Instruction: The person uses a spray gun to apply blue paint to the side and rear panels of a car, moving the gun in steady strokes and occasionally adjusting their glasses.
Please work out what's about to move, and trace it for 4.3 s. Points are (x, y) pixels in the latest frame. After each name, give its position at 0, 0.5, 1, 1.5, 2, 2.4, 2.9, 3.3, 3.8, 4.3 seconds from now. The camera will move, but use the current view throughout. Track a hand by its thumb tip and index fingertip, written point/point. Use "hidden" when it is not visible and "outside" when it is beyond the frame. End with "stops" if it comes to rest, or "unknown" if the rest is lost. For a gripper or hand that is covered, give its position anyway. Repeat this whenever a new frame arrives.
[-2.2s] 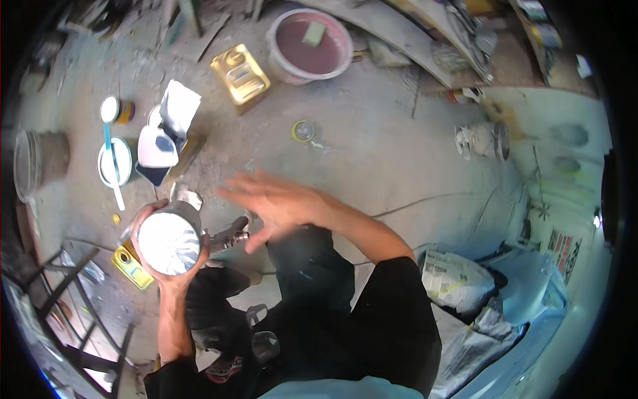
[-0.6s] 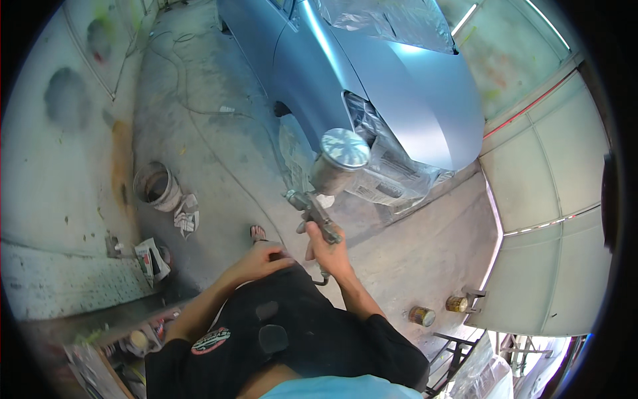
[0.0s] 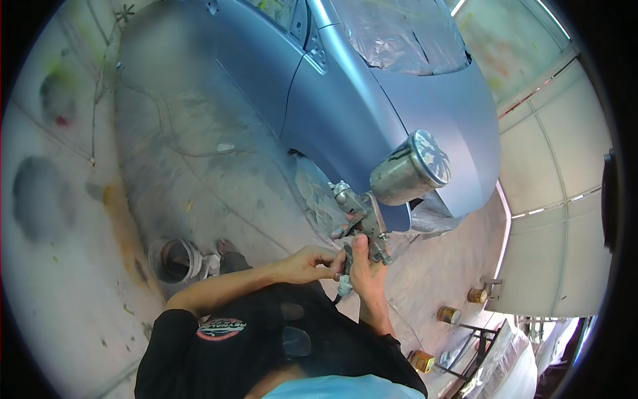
metal spray gun with paint cup: (385, 196) (315, 124) (284, 69) (255, 52) (251, 68) (255, 83) (255, 92) (250, 76) (237, 47) (249, 23)
left hand: (340, 273)/(334, 276) (244, 184)/(245, 186) (248, 113)/(267, 107) (302, 69)/(329, 44) (310, 62)/(335, 39) (306, 60)/(327, 44) (312, 58)/(331, 43) (260, 85)/(263, 83) (228, 97)/(231, 99) (226, 90)/(231, 92)
right hand: (360, 235)/(351, 223) (270, 126)/(281, 136) (252, 68)/(267, 86) (225, 48)/(245, 69) (226, 61)/(242, 77) (224, 73)/(243, 90) (222, 83)/(239, 97) (214, 67)/(234, 87) (211, 41)/(225, 65) (231, 16)/(242, 40)

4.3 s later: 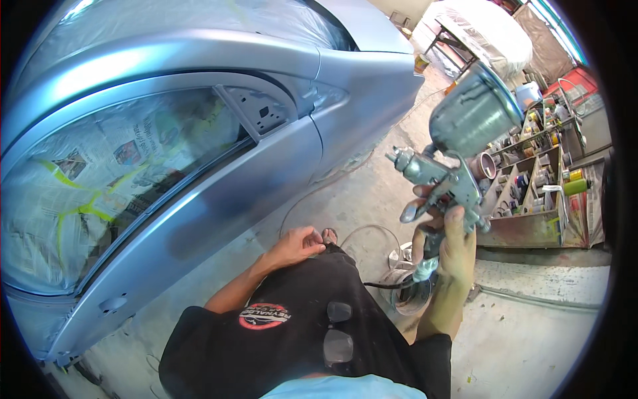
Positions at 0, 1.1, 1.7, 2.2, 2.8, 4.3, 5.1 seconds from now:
metal spray gun with paint cup: (457, 168) (463, 143) (487, 112) (482, 87) (470, 132) (466, 142) (445, 145)
left hand: (323, 248)/(318, 242) (296, 255)/(292, 250) (320, 249)/(314, 246) (301, 278)/(296, 284) (300, 286)/(295, 290) (339, 337)/(335, 340) (350, 327)/(344, 331)
right hand: (463, 197)/(428, 189) (463, 171)/(439, 174) (504, 135)/(469, 126) (482, 96)/(469, 106) (462, 147)/(454, 152) (456, 153)/(450, 154) (444, 160)/(436, 164)

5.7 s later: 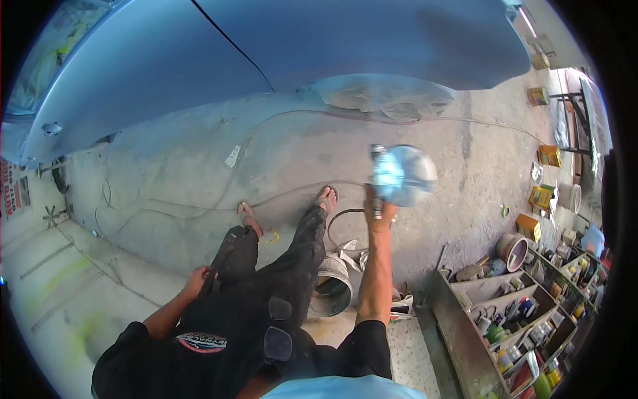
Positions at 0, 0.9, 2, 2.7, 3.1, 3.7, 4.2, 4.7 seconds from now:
metal spray gun with paint cup: (394, 178) (296, 145) hidden (22, 166) (52, 146) (146, 201) (82, 173) (150, 179)
left hand: (216, 276)/(213, 274) (212, 282)/(209, 276) (168, 242)/(173, 243) (140, 235)/(143, 236) (144, 234)/(148, 234) (139, 244)/(141, 245) (129, 246)/(133, 246) (138, 259)/(140, 259)
right hand: (372, 187)/(381, 182) (274, 187)/(283, 170) (16, 146)/(44, 133) (25, 178)/(34, 171) (61, 165)/(80, 161) (145, 195)/(162, 194) (85, 193)/(84, 188) (144, 193)/(155, 186)

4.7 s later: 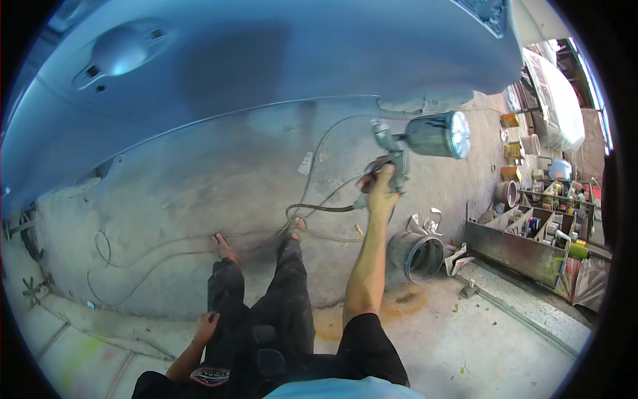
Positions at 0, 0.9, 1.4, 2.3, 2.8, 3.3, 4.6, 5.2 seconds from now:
metal spray gun with paint cup: (413, 143) (330, 167) (252, 155) (372, 152) (214, 163) (391, 145) (336, 132) (336, 146)
left hand: (219, 315)/(216, 314) (217, 318)/(193, 307) (218, 325)/(192, 313) (217, 326)/(193, 312) (216, 327)/(192, 315) (213, 327)/(192, 311) (214, 332)/(186, 321) (216, 327)/(189, 317)
right hand: (387, 164)/(377, 161) (291, 184)/(296, 181) (232, 189)/(239, 182) (344, 165)/(345, 166) (215, 192)/(220, 182) (372, 154)/(369, 157) (321, 152)/(326, 152) (317, 162)/(318, 161)

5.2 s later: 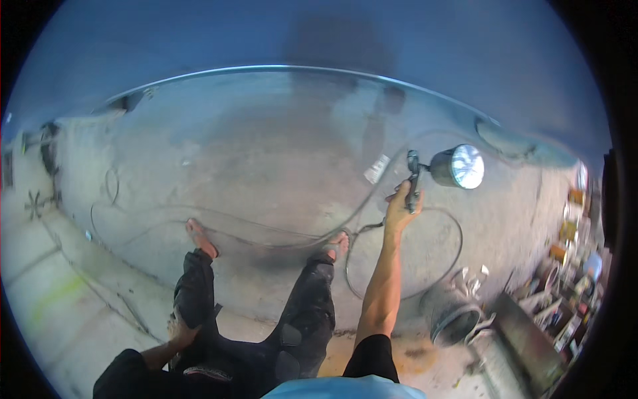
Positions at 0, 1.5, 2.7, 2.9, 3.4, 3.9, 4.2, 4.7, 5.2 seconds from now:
metal spray gun with paint cup: (437, 171) (153, 134) (169, 182) (136, 165) (72, 149) (98, 162) (108, 193) (60, 170) (38, 160)
left hand: (201, 329)/(173, 307) (129, 285)/(114, 272) (119, 280)/(108, 265) (121, 280)/(108, 266) (109, 263)/(104, 250) (93, 255)/(96, 248) (90, 248)/(91, 240) unknown
right hand: (405, 182)/(405, 181) (144, 156)/(151, 156) (161, 173)/(176, 170) (132, 171)/(143, 170) (70, 172)/(74, 167) (93, 181)/(106, 179) (105, 188)/(126, 185) (61, 179)/(69, 180) (37, 183)/(42, 177)

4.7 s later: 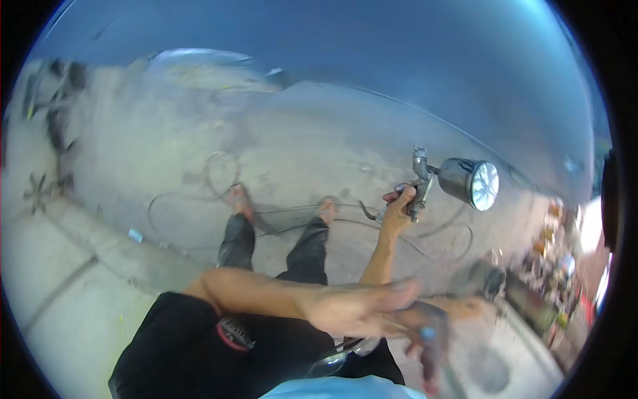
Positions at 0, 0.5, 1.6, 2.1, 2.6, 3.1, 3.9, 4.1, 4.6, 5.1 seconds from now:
metal spray gun with paint cup: (443, 179) (305, 124) (395, 206) (393, 206) (386, 206) (382, 207) (390, 185) (417, 169) (524, 219) (438, 165)
right hand: (420, 186)/(415, 186) (269, 175)/(278, 161) (362, 240)/(357, 234) (363, 243)/(355, 244) (358, 244)/(352, 237) (359, 240)/(352, 240) (360, 226)/(357, 210) (397, 201)/(390, 194) (512, 213)/(502, 211) (404, 182)/(404, 182)

